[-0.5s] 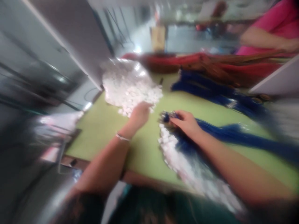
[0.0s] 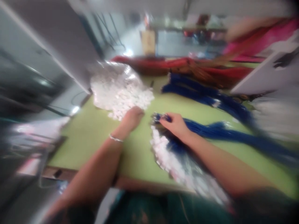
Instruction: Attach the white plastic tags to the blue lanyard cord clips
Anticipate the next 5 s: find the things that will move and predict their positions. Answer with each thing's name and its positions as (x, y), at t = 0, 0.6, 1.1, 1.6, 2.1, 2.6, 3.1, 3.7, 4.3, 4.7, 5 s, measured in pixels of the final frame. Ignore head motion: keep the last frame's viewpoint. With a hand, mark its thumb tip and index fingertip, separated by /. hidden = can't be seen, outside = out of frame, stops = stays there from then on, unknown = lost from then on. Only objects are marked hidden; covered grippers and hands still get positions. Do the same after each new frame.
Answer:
white plastic tag: hidden (155, 120) (155, 120) (156, 121) (156, 121) (156, 121) (168, 142) hidden hidden hidden hidden
left hand: (142, 115)/(145, 116) (156, 118)/(158, 118) (156, 117)/(156, 121) (156, 118)/(155, 121) (157, 118)/(156, 121) (158, 120)/(158, 121) (167, 144)/(169, 142) (130, 115)/(131, 114) (158, 121)/(154, 116) (158, 120)/(156, 117) (158, 119)/(156, 118)

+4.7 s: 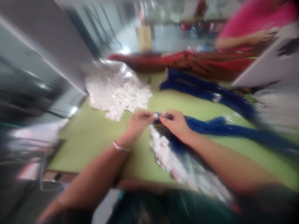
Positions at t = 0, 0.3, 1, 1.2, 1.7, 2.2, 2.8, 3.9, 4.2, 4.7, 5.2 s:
bunch of blue cords with white tags: (175, 162) (175, 162) (175, 162) (175, 162) (175, 162) (175, 162) (175, 162) (175, 162) (175, 162) (183, 165) (176, 161)
white plastic tag: hidden hidden hidden hidden (131, 109) (141, 113) (154, 119) (156, 119) hidden hidden hidden
left hand: (156, 118)/(154, 116) (155, 118)/(154, 116) (157, 120)/(158, 119) (158, 121)/(158, 120) (141, 111)/(142, 114) unknown
right hand: (161, 118)/(165, 122) (161, 120)/(164, 123) (162, 120)/(165, 123) (161, 121)/(165, 123) (159, 117)/(162, 121) (159, 119)/(161, 122) (161, 123)/(160, 124) (161, 121)/(163, 124) (161, 115)/(161, 120) (161, 114)/(163, 113) (161, 112)/(159, 110)

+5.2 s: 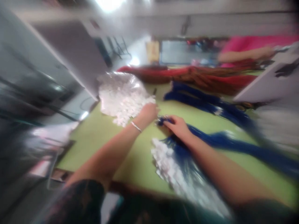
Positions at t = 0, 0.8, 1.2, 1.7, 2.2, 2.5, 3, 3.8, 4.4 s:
white plastic tag: hidden (156, 122) (158, 125) (159, 126) (159, 125) (160, 127) (160, 129) hidden hidden
white plastic tag: hidden hidden hidden hidden hidden hidden hidden (154, 118) (159, 124)
left hand: (158, 110)/(158, 108) (156, 120)/(156, 124) (159, 123)/(156, 129) (158, 123)/(157, 128) (159, 124)/(158, 128) (160, 124)/(159, 129) (161, 128)/(159, 131) (154, 118)/(156, 118) (160, 122)/(162, 125)
right hand: (164, 122)/(163, 120) (164, 124)/(167, 128) (164, 129)/(164, 130) (165, 128)/(165, 130) (166, 128)/(165, 129) (164, 130)/(163, 131) (164, 132)/(164, 134) (163, 124)/(163, 126) (165, 127)/(165, 128)

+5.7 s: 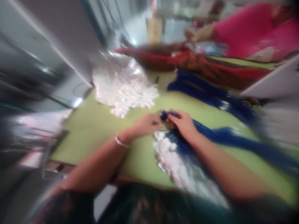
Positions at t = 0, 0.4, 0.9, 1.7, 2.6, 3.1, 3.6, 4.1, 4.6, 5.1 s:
bundle of blue lanyard cords with metal clips: (205, 131) (203, 131) (203, 131) (202, 131) (199, 128) (201, 128) (204, 130) stops
right hand: (168, 115)/(167, 116) (166, 117)/(169, 121) (169, 119)/(170, 122) (166, 125)/(167, 126) (163, 123)/(164, 121) (161, 122)/(162, 114) (166, 120)/(161, 118) (165, 118)/(165, 120) (168, 120)/(169, 122) (168, 121)/(170, 123)

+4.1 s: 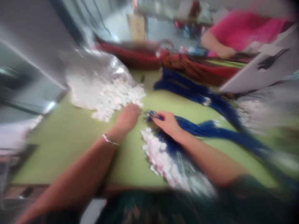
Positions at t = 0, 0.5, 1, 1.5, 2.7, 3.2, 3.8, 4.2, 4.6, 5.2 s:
white plastic tag: hidden (147, 118) (149, 118) (150, 119) (158, 130) (153, 132) stops
left hand: (139, 113)/(143, 113) (149, 115)/(150, 115) (149, 117)/(149, 118) (150, 118)/(150, 119) (151, 128)/(152, 131) (138, 116)/(140, 115) (150, 117)/(149, 119) (149, 118)/(147, 120) (150, 120)/(149, 120) (151, 122)/(150, 122)
right hand: (153, 118)/(154, 120) (156, 119)/(157, 122) (156, 120)/(158, 123) (157, 121)/(160, 123) (154, 116)/(155, 115) (154, 123)/(152, 123) (156, 122)/(157, 124) (157, 123)/(157, 125) (155, 125)/(156, 125) (155, 125)/(156, 126)

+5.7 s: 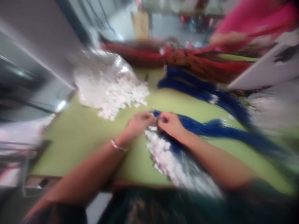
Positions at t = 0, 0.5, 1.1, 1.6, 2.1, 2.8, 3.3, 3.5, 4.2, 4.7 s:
white plastic tag: (155, 119) (158, 128) hidden hidden hidden hidden hidden hidden hidden hidden
white plastic tag: hidden hidden hidden (152, 118) (155, 120) (155, 123) hidden hidden hidden hidden
left hand: (154, 118)/(154, 120) (155, 124)/(157, 127) (141, 109)/(143, 105) (154, 114)/(154, 117) (155, 120)/(154, 119) (156, 127)/(156, 127) (143, 109)/(148, 106) (145, 110)/(149, 110) (154, 118)/(155, 116) (155, 120)/(155, 118)
right hand: (160, 123)/(161, 124) (158, 115)/(158, 118) (157, 118)/(160, 122) (160, 121)/(160, 124) (159, 123)/(161, 125) (160, 116)/(160, 119) (158, 118)/(154, 116) (157, 118)/(157, 119) (160, 120)/(160, 123) (161, 121)/(160, 124)

